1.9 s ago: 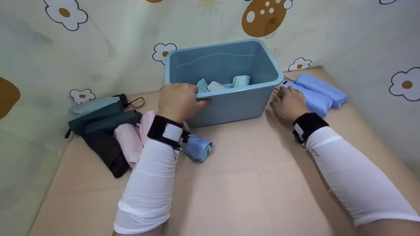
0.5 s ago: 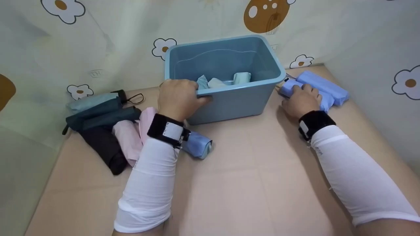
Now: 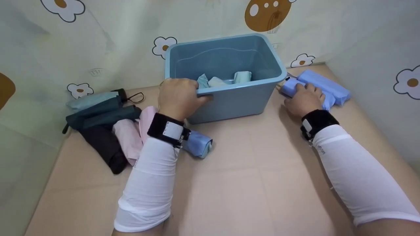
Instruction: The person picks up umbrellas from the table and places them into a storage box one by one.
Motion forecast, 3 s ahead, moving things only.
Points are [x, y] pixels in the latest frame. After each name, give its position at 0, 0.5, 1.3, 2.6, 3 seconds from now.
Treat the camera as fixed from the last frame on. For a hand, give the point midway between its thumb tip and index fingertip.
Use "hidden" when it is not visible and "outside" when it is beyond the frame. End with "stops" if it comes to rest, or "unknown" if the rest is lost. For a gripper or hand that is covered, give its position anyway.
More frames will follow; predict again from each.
blue folded umbrella with cream handle: [308, 94] [309, 93] [308, 93] [312, 63] [298, 42]
right hand: [289, 95] [290, 94] [297, 93] [308, 55] [294, 34]

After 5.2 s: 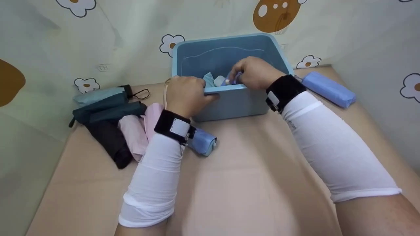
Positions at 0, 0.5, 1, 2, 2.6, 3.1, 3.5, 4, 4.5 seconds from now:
right hand: [234, 80] [237, 82] [234, 78] [236, 76] [277, 61] [307, 65] [322, 91] [328, 96] [321, 91]

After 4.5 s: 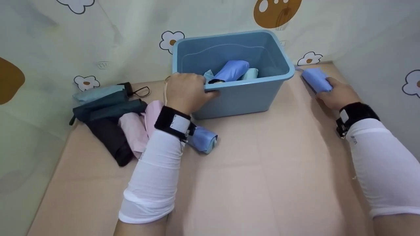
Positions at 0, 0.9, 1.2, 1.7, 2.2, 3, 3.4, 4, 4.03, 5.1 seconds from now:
periwinkle blue sleeved umbrella: [324, 87] [270, 37] [228, 52] [214, 67] [213, 71] [211, 73] [212, 77] hidden hidden [197, 77]
right hand: [323, 86] [275, 41] [235, 55] [221, 65] [218, 69] [218, 73] [219, 77] [226, 79] [226, 79] [266, 78]

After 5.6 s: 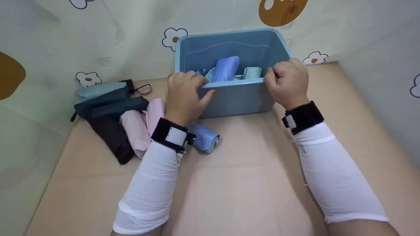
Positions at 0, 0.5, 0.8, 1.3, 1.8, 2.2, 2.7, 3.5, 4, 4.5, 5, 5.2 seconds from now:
light blue umbrella with mint handle: [201, 136] [201, 136] [201, 136] [201, 136] [195, 129] stops
left hand: [208, 89] [208, 90] [208, 91] [215, 122] [211, 141] [209, 142] [209, 144] [209, 143] [210, 144] [211, 144] [211, 144] [213, 141]

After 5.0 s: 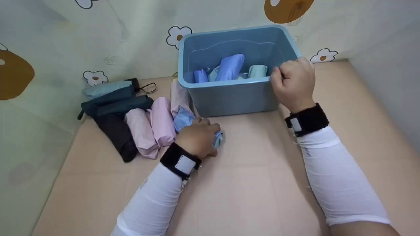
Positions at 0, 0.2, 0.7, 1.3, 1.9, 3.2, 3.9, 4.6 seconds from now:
light blue umbrella with mint handle: [198, 128] [199, 128] [199, 128] [199, 126] [207, 117] [206, 102] [202, 98] [192, 89]
left hand: [215, 143] [216, 140] [212, 140] [219, 132] [221, 120] [210, 99] [205, 94] [188, 91]

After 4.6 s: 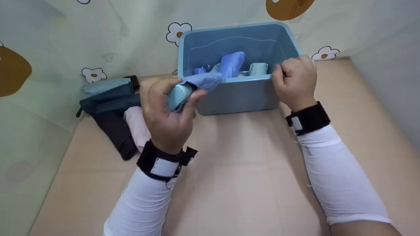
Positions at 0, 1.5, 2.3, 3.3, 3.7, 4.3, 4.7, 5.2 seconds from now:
light blue umbrella with mint handle: [193, 87] [202, 64] [211, 65] [209, 67] [209, 67] stops
left hand: [189, 89] [191, 68] [204, 66] [208, 67] [208, 67] [208, 69] [211, 70] [210, 79]

